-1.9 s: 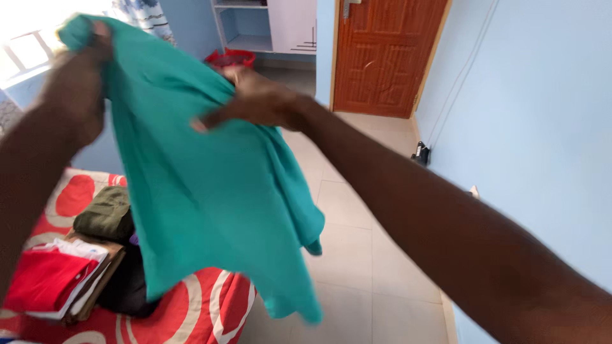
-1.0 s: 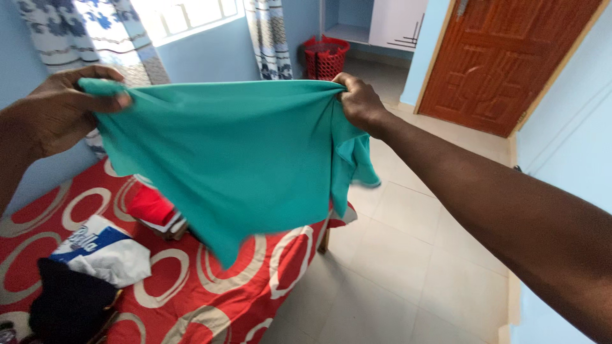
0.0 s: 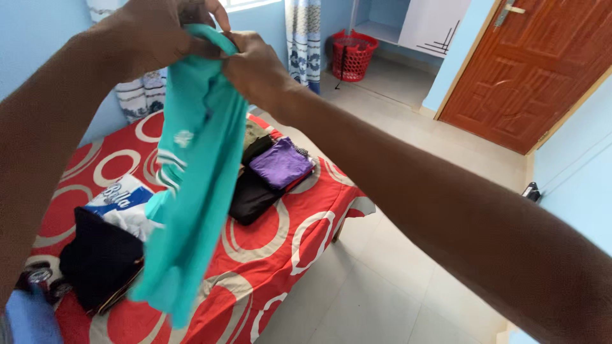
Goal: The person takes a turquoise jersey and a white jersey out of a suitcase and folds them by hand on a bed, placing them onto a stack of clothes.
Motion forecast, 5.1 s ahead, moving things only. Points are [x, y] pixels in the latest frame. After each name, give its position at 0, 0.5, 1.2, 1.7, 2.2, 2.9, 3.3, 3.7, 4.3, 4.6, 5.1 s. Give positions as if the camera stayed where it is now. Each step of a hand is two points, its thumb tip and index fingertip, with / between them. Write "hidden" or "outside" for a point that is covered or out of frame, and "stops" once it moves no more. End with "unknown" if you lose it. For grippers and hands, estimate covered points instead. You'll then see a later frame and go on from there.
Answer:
turquoise jersey: [194, 172] [201, 161] [202, 170] [205, 214] [197, 261] [202, 310] [193, 289] [192, 287] [195, 291] [205, 298] [209, 304]
left hand: [220, 58]/[216, 33] [158, 78]/[153, 73] [195, 222]/[199, 217] [110, 231]/[126, 239] [101, 326]/[125, 329] [124, 334]/outside [167, 320]/[143, 337] [146, 326]/[134, 337] [151, 331]/[142, 342] outside outside
right hand: [222, 70]/[218, 53] [208, 94]/[199, 93] [193, 62]/[188, 79] [233, 95]/[229, 103] [253, 164]/[253, 177] [223, 256]/[238, 238] [227, 256]/[231, 243] [227, 251]/[225, 232] [227, 254]/[234, 248] [244, 252]/[249, 250] [241, 267]/[231, 251]

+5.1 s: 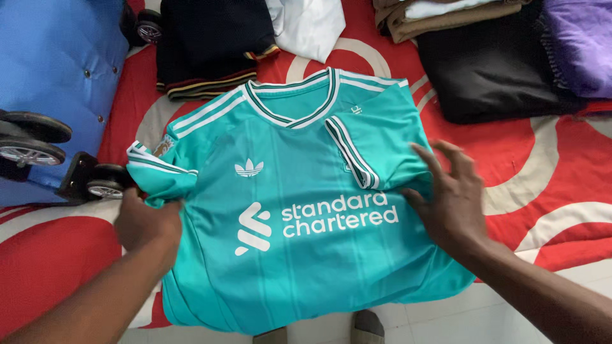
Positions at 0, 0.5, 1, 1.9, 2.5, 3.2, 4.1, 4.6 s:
turquoise jersey: [306, 210] [296, 211] [295, 206] [299, 202] [298, 200] [292, 206] [295, 203] [299, 201]
left hand: [176, 203]/[139, 193] [153, 192]/[142, 189] [179, 227]/[187, 216] [183, 192]/[173, 134] [170, 119]/[170, 126] [159, 214]/[149, 200] [199, 148]/[179, 121] [182, 132]/[169, 129]
right hand: [408, 195]/[418, 146] [314, 193]/[306, 147] [195, 169]/[215, 175] [199, 137]/[202, 132] [212, 154]/[225, 132] [197, 184]/[194, 131] [296, 131]/[292, 102] [357, 100]/[367, 73]

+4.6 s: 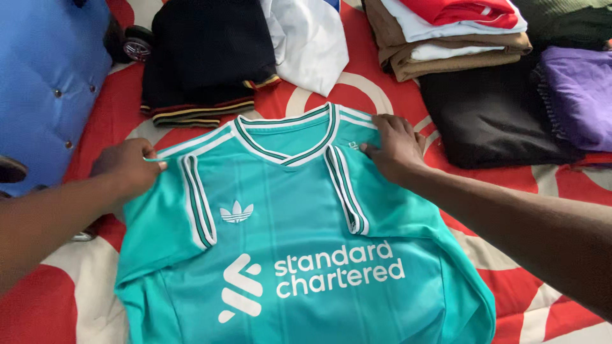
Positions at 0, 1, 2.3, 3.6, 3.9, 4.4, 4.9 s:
turquoise jersey: [296, 248] [299, 261] [309, 259] [302, 250] [302, 246] [302, 246] [296, 207]
left hand: [167, 167]/[152, 163] [141, 290]/[126, 299] [346, 201]/[309, 196] [329, 183]/[310, 174] [177, 167]/[162, 142] [179, 169]/[170, 150] [141, 72]/[136, 66]
right hand: [362, 142]/[371, 114] [459, 237]/[464, 230] [389, 151]/[383, 136] [420, 217]/[418, 191] [409, 148]/[418, 143] [389, 130]/[390, 130] [403, 66]/[406, 64]

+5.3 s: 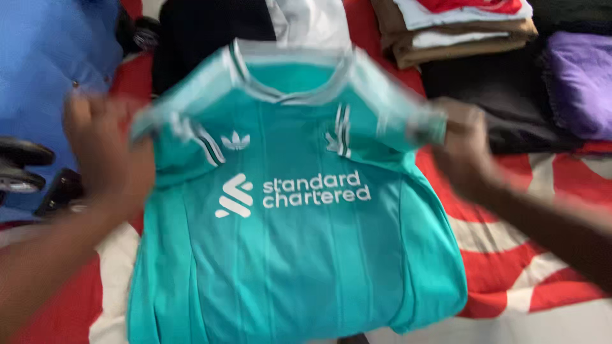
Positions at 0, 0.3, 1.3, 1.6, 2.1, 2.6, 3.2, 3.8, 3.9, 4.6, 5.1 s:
turquoise jersey: [296, 205] [302, 246] [303, 260] [298, 256] [291, 221] [288, 217] [290, 208] [291, 204] [291, 206] [286, 205] [287, 213]
left hand: [144, 137]/[140, 125] [166, 281]/[177, 260] [181, 188]/[184, 202] [170, 189]/[170, 204] [153, 117]/[161, 134] [171, 162]/[160, 175] [160, 120]/[148, 131] [246, 152]/[220, 115] [240, 146]/[206, 113] [250, 210]/[272, 192] [237, 138]/[215, 110]
right hand: [414, 128]/[416, 126] [431, 237]/[424, 224] [416, 165]/[410, 183] [411, 159]/[413, 168] [390, 93]/[391, 99] [380, 138]/[381, 151] [381, 94]/[386, 109] [335, 147]/[333, 110] [335, 153]/[333, 108] [356, 203]/[322, 184] [325, 128]/[334, 95]

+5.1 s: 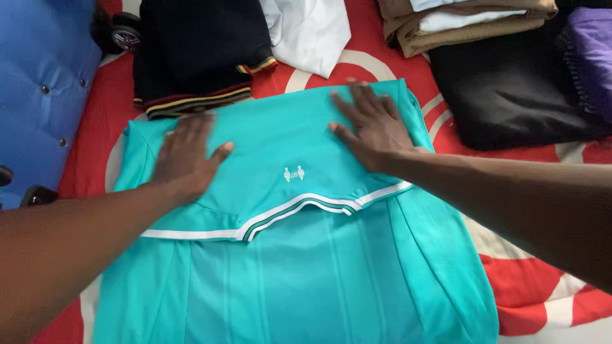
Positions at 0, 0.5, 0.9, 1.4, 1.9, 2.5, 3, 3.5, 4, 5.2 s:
turquoise jersey: [292, 225] [297, 217] [294, 244] [291, 246] [294, 270] [276, 180] [270, 166] [269, 151] [277, 168] [303, 196]
left hand: [232, 143]/[205, 112] [201, 189]/[171, 160] [178, 259]/[109, 242] [128, 326]/[123, 340] outside [122, 169]/[132, 161] [129, 132]/[107, 157] [128, 115]/[99, 150] [173, 181]/[151, 196] [171, 158]/[141, 168]
right hand: [331, 128]/[339, 91] [363, 156]/[378, 117] [409, 201]/[451, 174] [455, 281]/[452, 284] [480, 326]/[477, 306] [431, 92]/[429, 101] [396, 98]/[398, 92] [401, 71]/[426, 85] [420, 142]/[428, 168] [443, 135]/[467, 134]

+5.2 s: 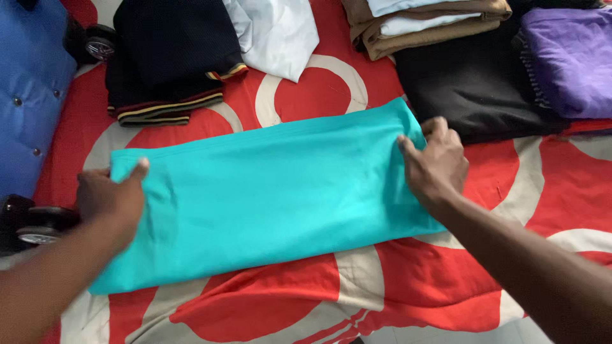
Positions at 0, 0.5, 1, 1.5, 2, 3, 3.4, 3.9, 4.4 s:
turquoise jersey: [273, 196] [272, 198] [274, 203] [269, 202] [338, 196] [361, 180] [360, 184] [365, 185] [367, 164]
left hand: [144, 165]/[115, 176] [122, 223]/[99, 249] [142, 220]/[106, 248] [148, 222]/[150, 217] [340, 171]/[334, 144] [374, 184]/[336, 150] [361, 200]/[315, 171] [329, 176]/[292, 187] [335, 118]/[324, 139]
right hand: [402, 133]/[425, 131] [432, 175]/[444, 194] [427, 182]/[443, 174] [281, 194]/[290, 147] [334, 133]/[312, 150] [400, 146]/[410, 115] [422, 165]/[413, 117] [423, 146]/[459, 139] [420, 114]/[409, 137]

